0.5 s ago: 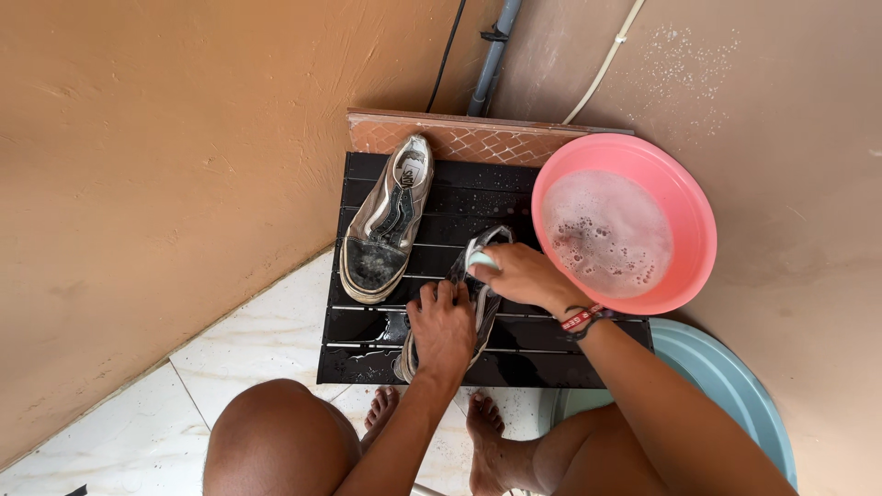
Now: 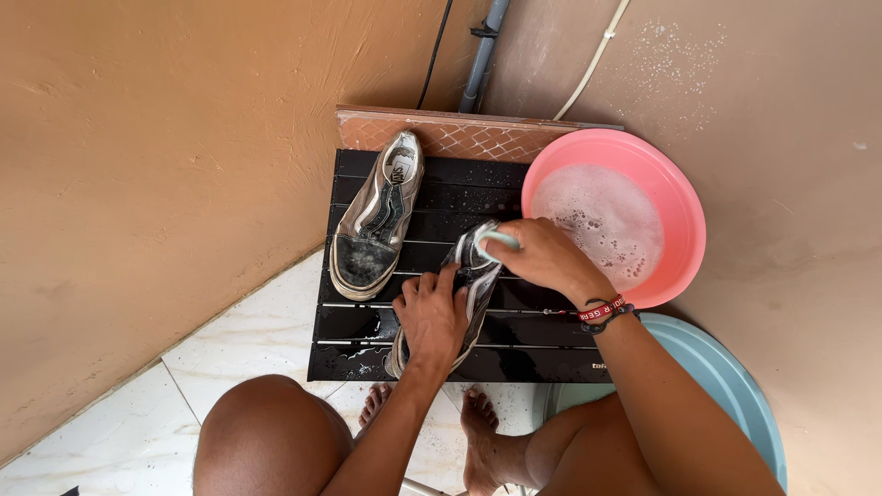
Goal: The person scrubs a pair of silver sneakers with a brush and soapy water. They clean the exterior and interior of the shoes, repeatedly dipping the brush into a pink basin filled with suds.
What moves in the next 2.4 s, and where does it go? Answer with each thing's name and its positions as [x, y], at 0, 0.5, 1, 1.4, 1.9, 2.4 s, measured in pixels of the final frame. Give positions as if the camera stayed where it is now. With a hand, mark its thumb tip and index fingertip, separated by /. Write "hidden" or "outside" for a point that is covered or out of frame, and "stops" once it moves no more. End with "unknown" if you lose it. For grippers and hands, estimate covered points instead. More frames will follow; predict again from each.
mint green scrub brush: [493, 242] [481, 264] [472, 274] [454, 276] [458, 285] [472, 311]
left hand: [461, 293]/[455, 268] [440, 284]/[437, 288] stops
right hand: [484, 242]/[493, 256] [480, 280]/[488, 283] [471, 291]/[473, 289] [446, 291]/[442, 286] [452, 294]/[452, 291] [464, 314]/[478, 319]

